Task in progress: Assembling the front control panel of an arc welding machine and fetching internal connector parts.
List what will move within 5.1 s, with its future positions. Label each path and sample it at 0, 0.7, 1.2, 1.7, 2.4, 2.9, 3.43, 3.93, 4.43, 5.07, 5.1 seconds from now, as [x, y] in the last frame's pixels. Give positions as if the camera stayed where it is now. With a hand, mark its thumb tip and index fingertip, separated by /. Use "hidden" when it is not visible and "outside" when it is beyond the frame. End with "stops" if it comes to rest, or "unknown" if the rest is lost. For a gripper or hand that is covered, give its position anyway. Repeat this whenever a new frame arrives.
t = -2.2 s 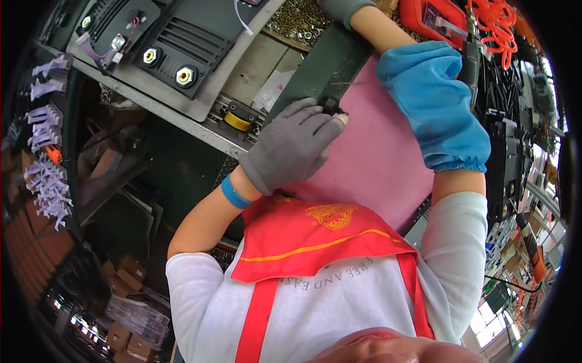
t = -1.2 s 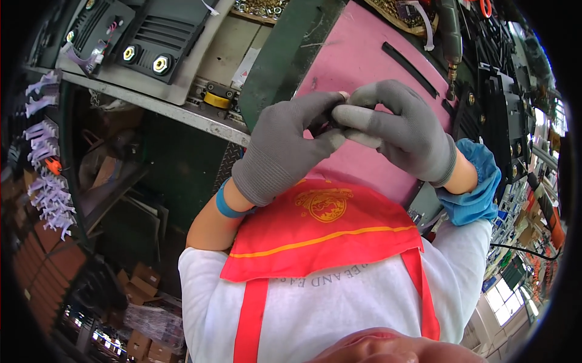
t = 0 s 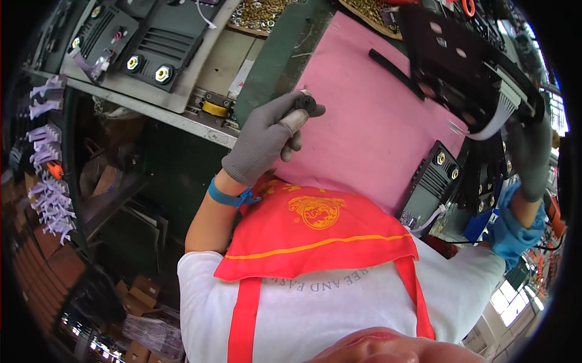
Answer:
black and white welder front panel: [464, 68] [294, 106] [290, 107] [298, 100] [301, 102] [298, 102] [297, 110] [306, 110] [300, 106] [285, 101] [284, 102]
small black potentiometer: [306, 103] [279, 103] [265, 111] [267, 111] [276, 106] [276, 103] [277, 101] [289, 101] [285, 100] hidden hidden
black plastic strip: hidden [345, 49] [330, 63] hidden hidden hidden hidden hidden hidden hidden hidden
left hand: [304, 112]/[311, 94] [261, 125]/[272, 120] [257, 121]/[272, 123] [256, 113]/[273, 116] [265, 106]/[280, 111] [263, 102]/[279, 113] [255, 95]/[276, 118] [275, 141]/[274, 103] [269, 128]/[266, 100] [255, 93]/[276, 103] [256, 93]/[276, 102]
right hand: [504, 110]/[501, 80] [328, 143]/[300, 142] [363, 69]/[342, 41] [441, 75]/[442, 53] outside outside [270, 47]/[266, 43] [289, 90]/[282, 79] [294, 107]/[283, 89] [296, 104]/[277, 86] [295, 105]/[277, 86]

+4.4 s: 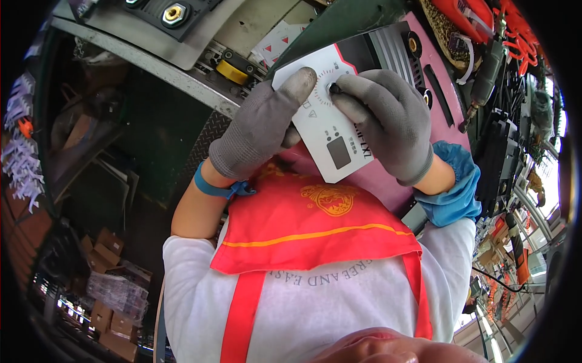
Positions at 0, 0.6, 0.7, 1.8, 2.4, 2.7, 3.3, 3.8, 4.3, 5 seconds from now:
black and white welder front panel: [346, 100] [350, 95] [349, 96] [350, 101] [355, 104] [366, 105] [385, 109] [373, 129] [371, 125] [385, 108]
pneumatic screwdriver: [486, 73] [486, 73] [486, 73] [486, 73] [486, 73] [486, 73] [502, 69] [519, 145] [502, 135] [513, 148]
small black potentiometer: [335, 89] hidden hidden hidden hidden [348, 98] [340, 94] [355, 92] hidden hidden
left hand: [302, 113]/[304, 77] [319, 76]/[328, 91] [320, 77]/[329, 91] [323, 82]/[328, 107] [334, 81]/[336, 102] [337, 77]/[335, 102] [324, 78]/[327, 106] [340, 94]/[340, 122] [352, 94]/[346, 118] [360, 87]/[355, 110]
right hand: [345, 102]/[345, 79] [353, 103]/[342, 75] [352, 103]/[342, 76] [354, 111]/[350, 89] [349, 113]/[351, 87] [424, 99]/[424, 72] [502, 73]/[516, 74] [522, 151]/[479, 123] [508, 120]/[527, 90] [492, 126]/[530, 91]

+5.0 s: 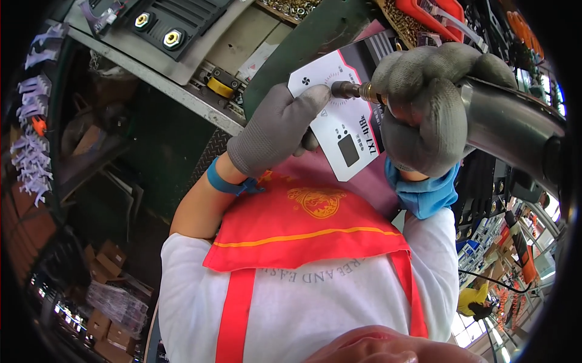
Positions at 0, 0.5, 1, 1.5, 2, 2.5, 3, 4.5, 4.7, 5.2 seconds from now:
black and white welder front panel: [346, 104] outside outside outside stops
pneumatic screwdriver: [473, 113] [536, 119] [462, 64] [462, 66] [465, 75] stops
small black potentiometer: hidden hidden hidden hidden hidden hidden [189, 11] [348, 139] [353, 153] [313, 119]
left hand: [329, 92]/[330, 116] outside outside [211, 51]/[171, 10] [194, 29]/[161, 4] outside [205, 8]/outside [343, 156]/[356, 142] [346, 163]/[358, 148] [309, 128]/[321, 113]
right hand: [445, 96]/[473, 46] [524, 102]/[517, 103] [454, 76]/[475, 65] [457, 76]/[481, 64] [429, 64]/[431, 29] [330, 11]/outside outside [365, 149]/[358, 128] [392, 183]/[388, 166] [444, 198]/[451, 186]

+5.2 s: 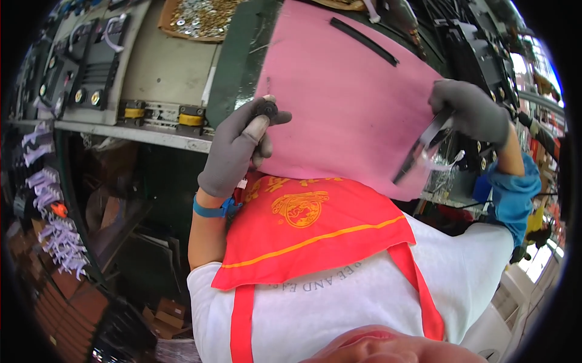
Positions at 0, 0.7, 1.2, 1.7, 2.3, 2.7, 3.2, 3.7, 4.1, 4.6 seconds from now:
black and white welder front panel: [424, 145] [244, 114] [245, 100] [250, 96] [237, 100] [240, 99] [238, 101] [236, 104] [235, 106] [247, 104]
small black potentiometer: [266, 110] [233, 107] [243, 99] [247, 91] [245, 91] [243, 91] [245, 91] hidden hidden hidden
left hand: [263, 118]/[274, 101] [220, 135]/[236, 124] [231, 105]/[250, 109] [238, 97]/[257, 107] [218, 91]/[247, 105] [227, 93]/[248, 113] [225, 94]/[243, 121] [225, 99]/[244, 107] [231, 106]/[242, 93] [242, 122]/[244, 95]
right hand: [439, 126]/[439, 110] [302, 137]/[278, 141] outside outside [256, 88]/[235, 81] [267, 99]/[246, 83] [254, 89]/[243, 81] [254, 98]/[239, 82] [253, 99]/[233, 88] [244, 88]/[228, 92]

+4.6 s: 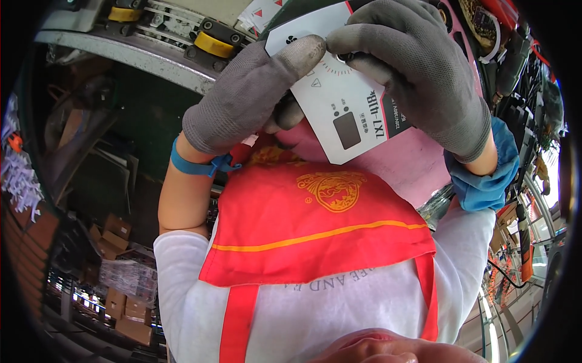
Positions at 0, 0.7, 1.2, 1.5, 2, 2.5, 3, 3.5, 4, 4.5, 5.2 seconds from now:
black and white welder front panel: [346, 77] [345, 79] [349, 77] [374, 68] [406, 76] [384, 80] [381, 77] [388, 62] [400, 68] [382, 65] [383, 60]
pneumatic screwdriver: [512, 62] [512, 62] [512, 62] [512, 62] [512, 53] [542, 198] [524, 161] [539, 206] [548, 216] hidden hidden
small black potentiometer: hidden hidden [349, 57] [354, 65] [381, 72] [370, 90] [355, 92] [342, 93] [337, 76] [335, 67] [456, 68]
left hand: [308, 85]/[320, 44] [304, 79]/[312, 38] [305, 46]/[307, 38] [326, 54]/[327, 87] [334, 48]/[324, 97] [345, 53]/[336, 95] [347, 51]/[352, 74] [347, 45]/[351, 57] [337, 48]/[332, 73] [304, 63]/[297, 82] outside
right hand: [354, 52]/[346, 53] [342, 72]/[347, 43] [357, 72]/[353, 36] [438, 64]/[460, 32] [499, 59]/[529, 61] unknown

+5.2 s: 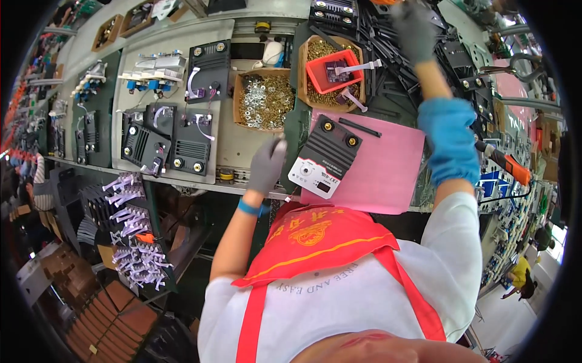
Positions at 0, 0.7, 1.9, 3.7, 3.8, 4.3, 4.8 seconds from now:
red plastic tray: [335, 71] [303, 81] [311, 119] stops
small circuit board with ribbon cable: [344, 70] [410, 100] hidden hidden hidden hidden hidden
left hand: [287, 141]/[288, 138] [288, 94]/[285, 96] [239, 249]/[243, 246] [121, 268]/[114, 272] [103, 303]/[99, 299] [114, 272]/[113, 269] [298, 335]/[302, 315]
right hand: [404, 7]/outside [423, 114]/[425, 109] [295, 178]/[292, 169] [56, 185]/[46, 170] [108, 171]/[100, 162] [153, 224]/[143, 221] [229, 303]/[206, 305]

